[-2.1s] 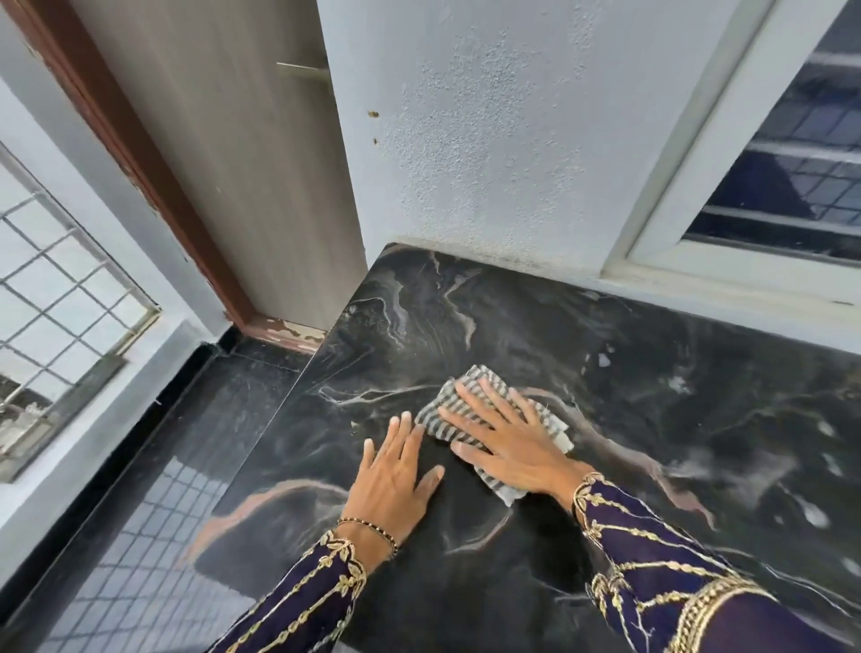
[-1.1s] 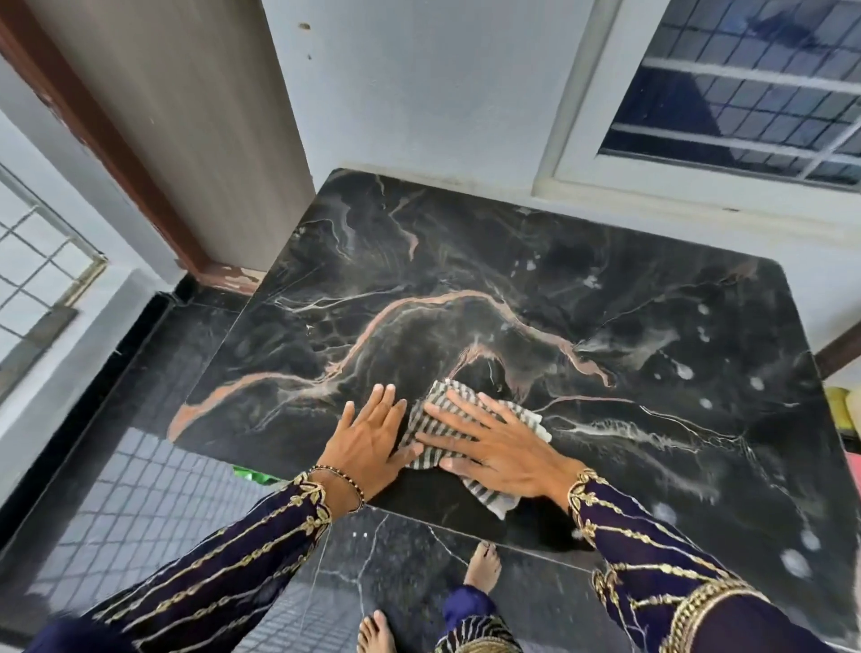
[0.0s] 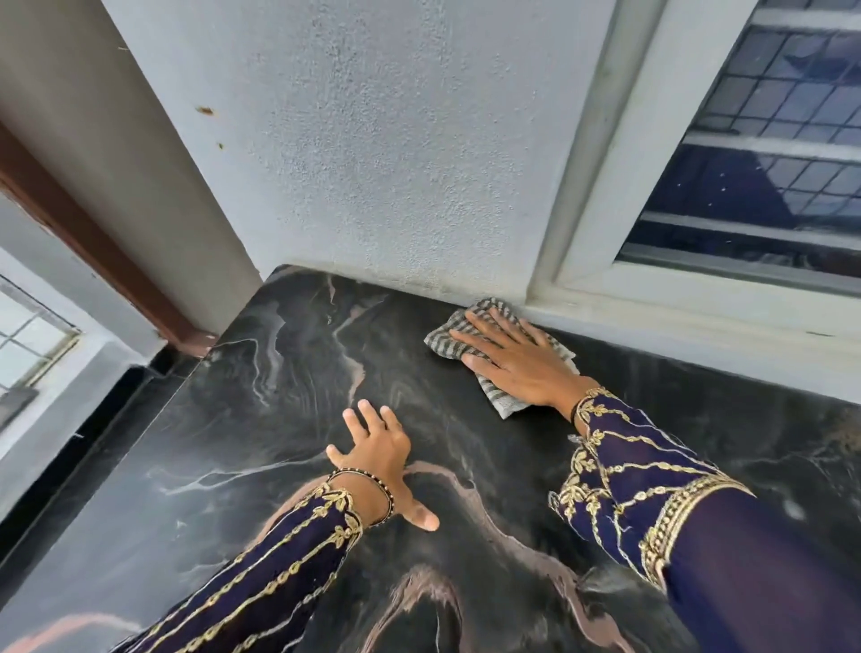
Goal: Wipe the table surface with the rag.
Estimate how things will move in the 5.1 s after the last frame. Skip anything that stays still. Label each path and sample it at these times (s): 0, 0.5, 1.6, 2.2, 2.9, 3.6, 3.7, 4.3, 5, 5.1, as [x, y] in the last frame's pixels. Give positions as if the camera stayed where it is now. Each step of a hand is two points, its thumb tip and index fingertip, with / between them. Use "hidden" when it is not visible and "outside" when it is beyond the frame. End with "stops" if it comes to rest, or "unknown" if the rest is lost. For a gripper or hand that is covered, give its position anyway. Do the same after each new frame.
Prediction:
grey striped rag: [499, 354] [523, 416] outside [589, 536] [612, 379] [643, 574] [647, 650] outside outside outside
left hand: [434, 526]/[381, 406] [437, 528]/[387, 408] outside [536, 641]/[488, 493] [548, 574]/[490, 428] [567, 608]/[540, 519] outside/[528, 579] outside outside outside/[611, 637]
right hand: [468, 356]/[455, 325] [483, 422]/[473, 380] outside [547, 542]/[516, 497] [582, 380]/[564, 346] [589, 577]/[573, 511] outside/[566, 573] outside outside outside/[658, 643]

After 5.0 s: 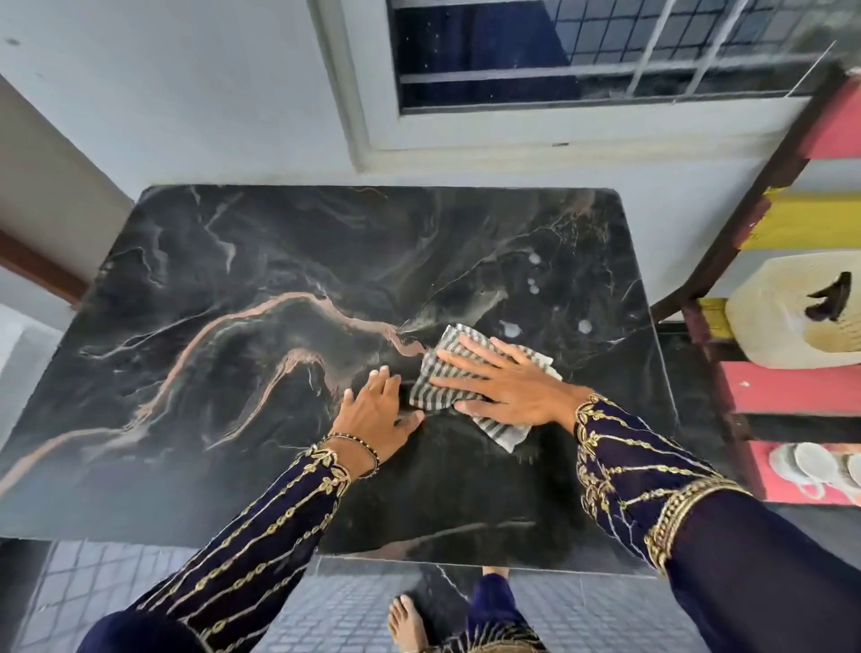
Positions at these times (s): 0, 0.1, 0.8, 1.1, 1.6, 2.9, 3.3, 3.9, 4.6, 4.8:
grey striped rag: [484, 385] [485, 349] [487, 209] [512, 206] [523, 267] [562, 514] [583, 353] [568, 204] [594, 246] [610, 302]
left hand: [418, 408]/[395, 372] [434, 383]/[410, 345] [474, 316]/[416, 257] [475, 316]/[415, 258] [480, 309]/[432, 259] [516, 487]/[488, 419] [551, 396]/[518, 319] [549, 325]/[503, 254] [554, 319]/[514, 258] [571, 361]/[548, 321]
right hand: [461, 400]/[434, 373] [462, 366]/[437, 340] [464, 217]/[449, 196] [491, 213]/[475, 193] [492, 283]/[479, 250] [530, 531]/[498, 494] [549, 364]/[526, 333] [548, 210]/[532, 191] [572, 255]/[560, 227] [582, 310]/[570, 277]

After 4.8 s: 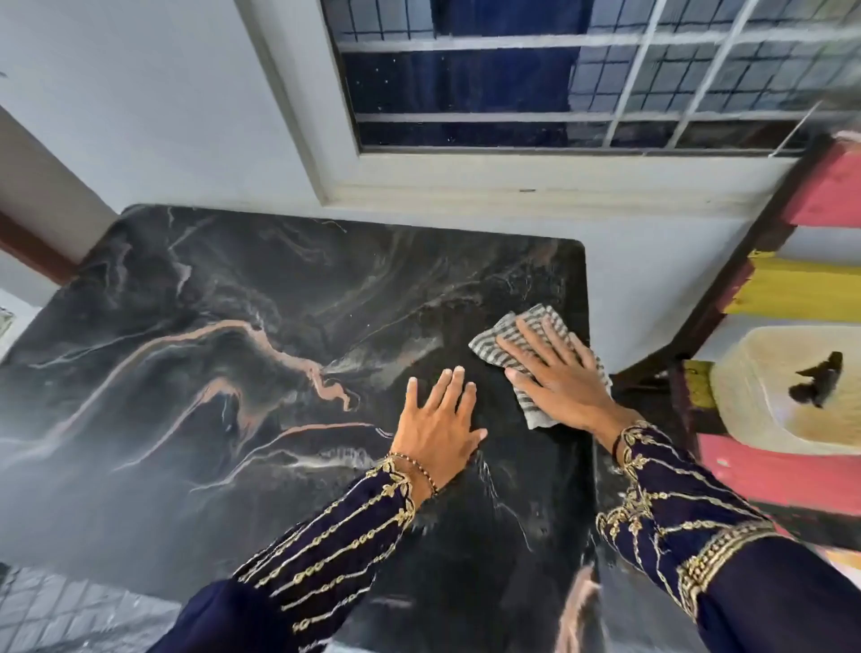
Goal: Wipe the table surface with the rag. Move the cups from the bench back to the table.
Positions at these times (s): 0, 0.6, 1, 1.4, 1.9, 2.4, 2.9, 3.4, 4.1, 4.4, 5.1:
grey striped rag: [541, 362] [539, 587] [541, 640] outside [781, 574] outside [816, 390] [808, 397] stops
white cup with saucer: [776, 565] [776, 565] [776, 565] [776, 565] [776, 565] [776, 565] [776, 565] [776, 565] [779, 567] [792, 530] [429, 448]
white cup with saucer: [842, 587] [842, 587] [842, 587] [842, 587] [842, 587] [842, 587] [842, 587] [842, 587] [822, 580] [851, 542] [517, 449]
left hand: [484, 424]/[470, 376] outside/[392, 631] outside/[430, 615] outside/[510, 596] [720, 577]/[706, 508] outside/[841, 419] [819, 462]/[793, 438] [825, 520]/[800, 494] [767, 550]/[759, 530] [775, 505]/[758, 493] [398, 439]/[396, 429]
right hand: [513, 368]/[504, 331] outside/[487, 583] outside outside [836, 596]/[821, 544] outside outside outside [816, 597]/[814, 548] [833, 558]/[836, 508] [489, 481]/[509, 413]

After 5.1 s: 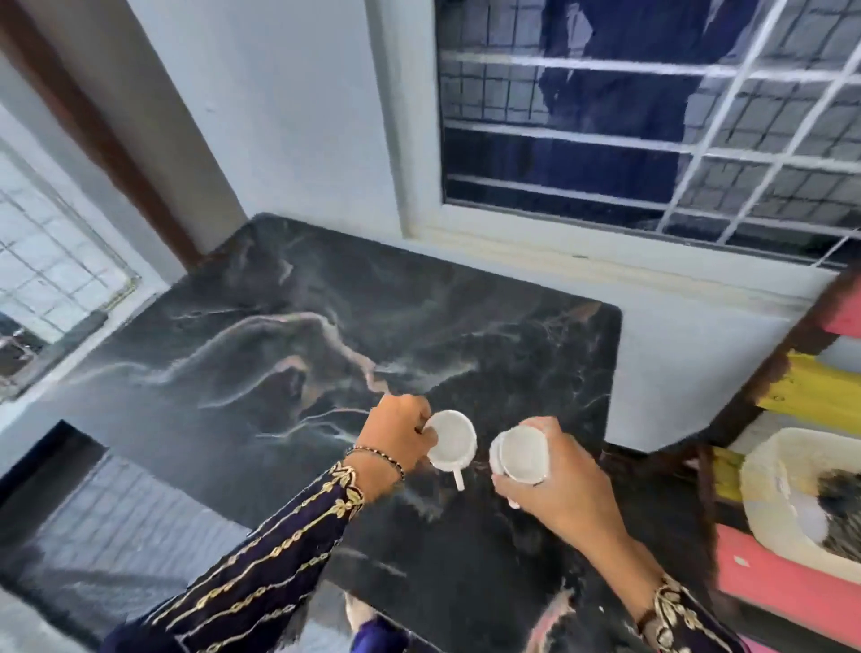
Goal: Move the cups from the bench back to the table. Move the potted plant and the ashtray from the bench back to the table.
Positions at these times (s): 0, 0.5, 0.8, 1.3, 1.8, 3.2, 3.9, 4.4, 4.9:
white cup with saucer: [449, 440] [275, 385] [272, 374] [267, 367] stops
white cup with saucer: [521, 456] [341, 407] [337, 394] [327, 389] stops
small green potted plant: outside outside outside outside outside outside outside [645, 487] [398, 373]
clear glass ashtray: outside outside outside outside outside outside outside [711, 580] [465, 428]
left hand: [427, 428]/[426, 422] [248, 367]/[257, 369] [248, 355]/[256, 357] [253, 337]/[252, 333] [389, 389]/[390, 391] outside outside [620, 511]/[640, 482] [376, 383]/[397, 356]
right hand: [492, 477]/[521, 429] [315, 422]/[345, 388] [310, 407]/[342, 376] [290, 397]/[340, 364] [390, 416]/[431, 391] outside outside [674, 610]/[706, 518] [432, 454]/[467, 382]

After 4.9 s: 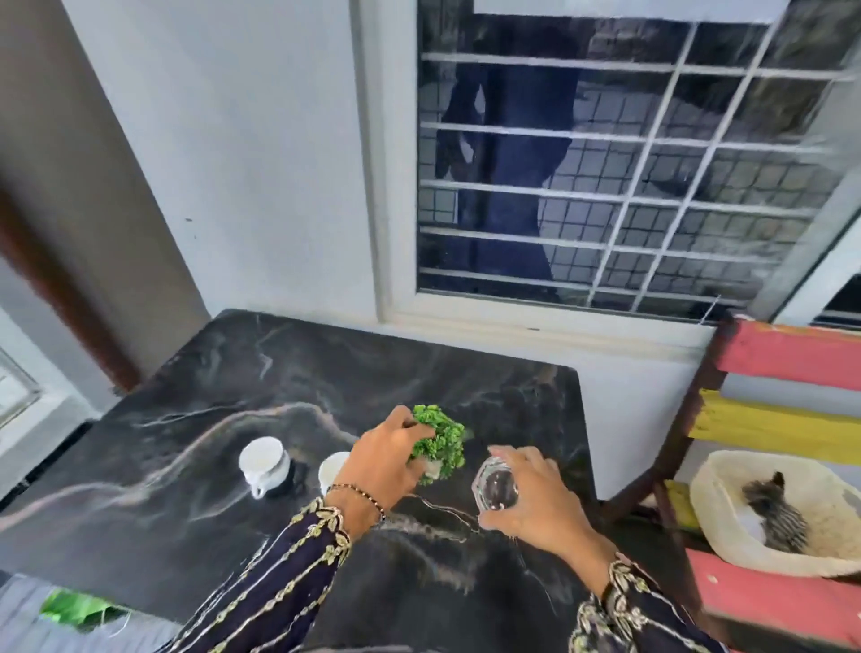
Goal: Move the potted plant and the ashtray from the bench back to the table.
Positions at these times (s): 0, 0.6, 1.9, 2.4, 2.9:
small green potted plant: [435, 443] [380, 362] [271, 316] [256, 310] [250, 311]
clear glass ashtray: [496, 486] [448, 397] [465, 376] stops
left hand: [420, 455]/[432, 427] [382, 383]/[392, 368] [273, 332]/[283, 319] [255, 322]/[260, 298] [255, 337]/[241, 292]
right hand: [474, 516]/[488, 444] [435, 421]/[451, 379] [298, 352]/[311, 332] [265, 344]/[280, 327] [275, 354]/[292, 338]

